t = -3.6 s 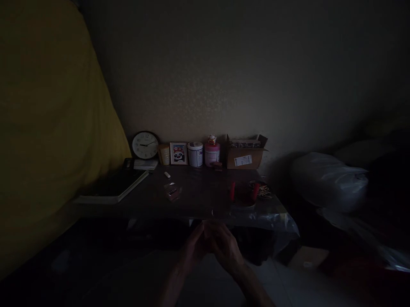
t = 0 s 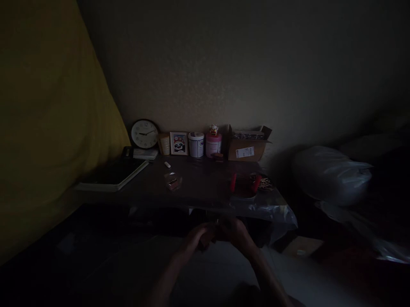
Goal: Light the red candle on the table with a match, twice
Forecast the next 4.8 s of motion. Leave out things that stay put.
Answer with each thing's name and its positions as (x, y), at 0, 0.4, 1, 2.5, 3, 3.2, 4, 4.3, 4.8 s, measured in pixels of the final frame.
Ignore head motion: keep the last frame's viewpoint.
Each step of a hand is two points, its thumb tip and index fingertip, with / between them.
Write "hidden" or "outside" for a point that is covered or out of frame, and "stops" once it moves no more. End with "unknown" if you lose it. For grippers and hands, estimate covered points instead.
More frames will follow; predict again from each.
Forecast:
small reddish matchbox: (206, 237) (206, 234) (205, 230) stops
right hand: (221, 223)/(219, 223) (220, 218)/(219, 220) (219, 220)/(219, 221) (220, 219)/(216, 217) (217, 223)/(213, 217) (211, 228)/(209, 213) (207, 234)/(207, 213) (208, 233)/(207, 214) (208, 234)/(208, 222)

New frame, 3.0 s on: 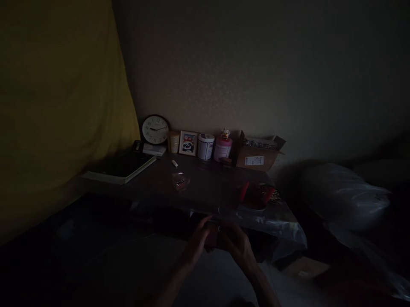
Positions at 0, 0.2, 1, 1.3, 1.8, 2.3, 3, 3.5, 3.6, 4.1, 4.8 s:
left hand: (209, 227)/(211, 216) (208, 225)/(209, 215) (209, 228)/(213, 218) (209, 227)/(214, 221) (210, 228)/(214, 228) (209, 229)/(212, 233) (209, 229)/(212, 234) (210, 229)/(212, 235) (210, 229)/(212, 234) (211, 228)/(212, 234) (217, 232)/(217, 223)
right hand: (225, 233)/(221, 227) (219, 238)/(218, 222) (215, 244)/(216, 221) (215, 244)/(215, 223) (215, 245)/(215, 231) (214, 246)/(216, 235) (214, 246)/(216, 235) (214, 246)/(216, 236) (214, 246)/(216, 236) (214, 244)/(216, 234) (222, 234)/(219, 227)

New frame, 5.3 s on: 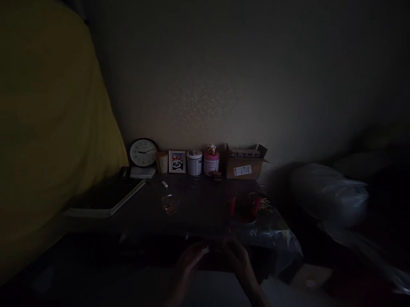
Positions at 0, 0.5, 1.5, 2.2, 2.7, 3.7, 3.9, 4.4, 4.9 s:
small reddish matchbox: (206, 252) (209, 251) (214, 248) (208, 245) (193, 243) (194, 248) stops
wooden matchstick: hidden hidden (223, 246) (235, 233) (246, 227) (242, 212) (241, 206) (239, 197) (237, 198)
right hand: (223, 244)/(220, 245) (219, 247)/(216, 251) (229, 243)/(223, 240) (242, 235)/(236, 234) (252, 231)/(248, 229) (247, 215)/(245, 213) (247, 209)/(245, 208) (245, 200)/(244, 201) (242, 200)/(240, 201)

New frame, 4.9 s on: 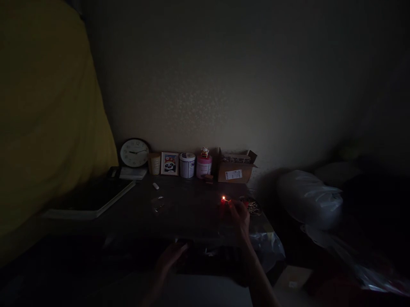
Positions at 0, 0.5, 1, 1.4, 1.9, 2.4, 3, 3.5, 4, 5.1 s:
small reddish matchbox: (184, 248) (184, 248) (184, 248) (184, 250) (179, 249) (183, 250) (185, 249) (189, 251) (192, 253) (192, 260)
wooden matchstick: (227, 200) (227, 200) (227, 200) (232, 197) (229, 220) (238, 247) (261, 217) (257, 204) hidden hidden
right hand: (231, 203)/(229, 204) (230, 203)/(229, 204) (232, 202)/(231, 201) (238, 199)/(238, 199) (235, 223)/(233, 227) (243, 245)/(244, 249) (264, 217)/(262, 216) (259, 206)/(258, 204) (207, 245)/(203, 247) (195, 257)/(193, 257)

